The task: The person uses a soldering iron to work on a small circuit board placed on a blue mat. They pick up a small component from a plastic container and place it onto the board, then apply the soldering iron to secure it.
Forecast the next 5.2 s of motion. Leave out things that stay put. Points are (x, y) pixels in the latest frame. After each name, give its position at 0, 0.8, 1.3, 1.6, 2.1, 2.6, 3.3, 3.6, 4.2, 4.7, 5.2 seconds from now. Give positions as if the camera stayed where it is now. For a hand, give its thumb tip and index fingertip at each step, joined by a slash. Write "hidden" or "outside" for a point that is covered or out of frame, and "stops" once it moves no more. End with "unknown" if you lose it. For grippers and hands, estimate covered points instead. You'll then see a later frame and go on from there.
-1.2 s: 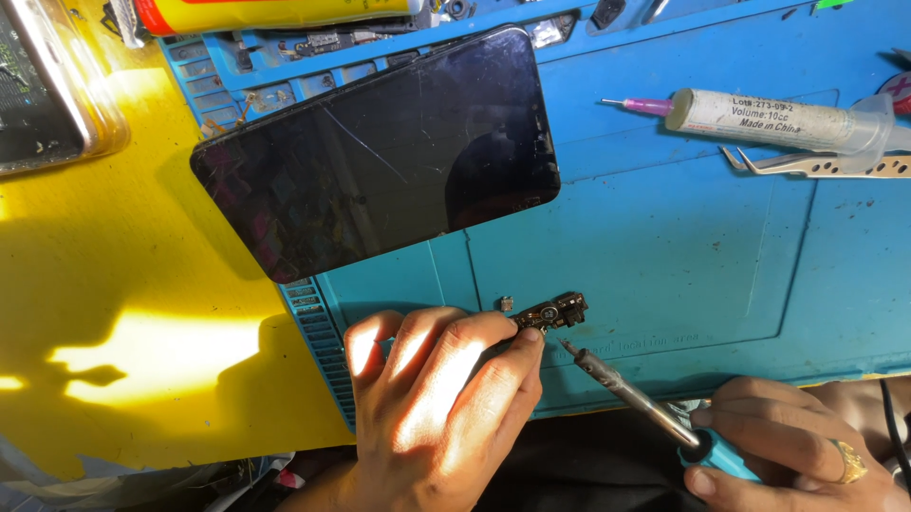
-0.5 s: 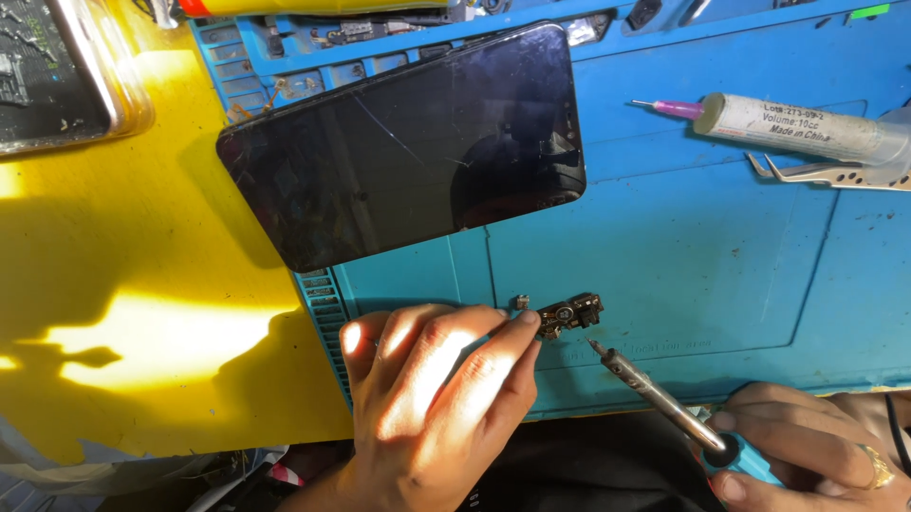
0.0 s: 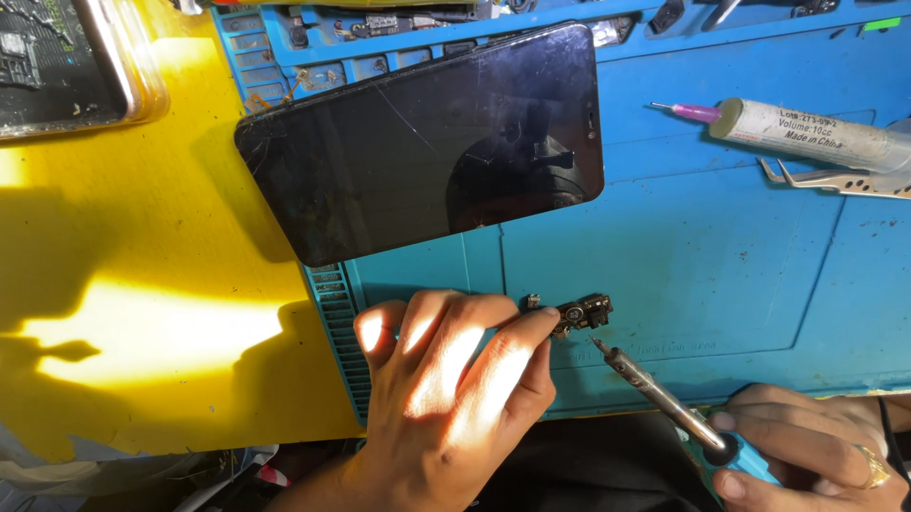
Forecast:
blue-handled soldering iron: (733, 455) (716, 456) (710, 454) (709, 454) (717, 457) (728, 461) (768, 470) outside outside outside outside
left hand: (515, 315)/(553, 319) (530, 321)/(541, 332) (518, 325)/(530, 347) (526, 327)/(536, 336) (521, 331)/(534, 337) (523, 334)/(538, 329) (535, 322)/(549, 329) (571, 338)/(565, 358) (569, 332)/(565, 370) (556, 349)/(552, 355) (565, 371)/(570, 367)
right hand: (724, 473)/(714, 463) (702, 480)/(691, 463) (697, 485)/(683, 464) (697, 480)/(687, 464) (700, 477)/(689, 463) (717, 482)/(709, 466) (771, 488)/(735, 468) outside outside outside outside

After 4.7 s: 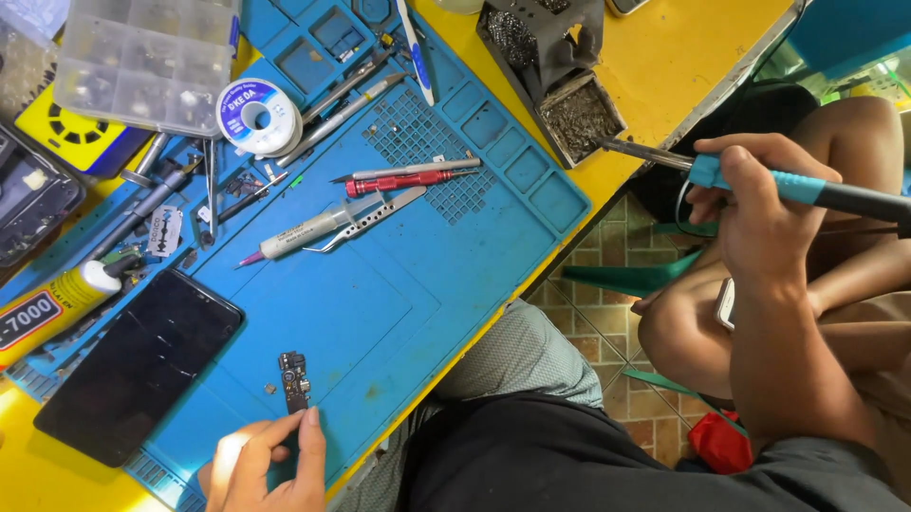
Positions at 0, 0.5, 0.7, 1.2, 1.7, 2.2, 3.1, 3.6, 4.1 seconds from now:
blue-handled soldering iron: (715, 172) (680, 205) (638, 229) (576, 256) (493, 352) (476, 374) (512, 364) (518, 362) (491, 393)
small black circuit board: (295, 384) (297, 386) (293, 385) (296, 387) (302, 402) (322, 403) (305, 424) (315, 432) (323, 430)
left hand: (307, 411)/(306, 416) (315, 420)/(314, 416) (309, 415)/(308, 419) (321, 417)/(315, 420) (328, 424)/(320, 436) (347, 423)/(330, 438) (282, 411)/(300, 395) (320, 442)/(297, 408) (319, 435)/(316, 437)
right hand: (729, 152)/(699, 148) (697, 179)/(664, 186) (650, 203)/(616, 216) (584, 226)/(555, 245) (509, 363)/(487, 349) (489, 383)/(475, 390) (531, 368)/(518, 377) (539, 366)/(526, 370) (506, 402)/(493, 411)

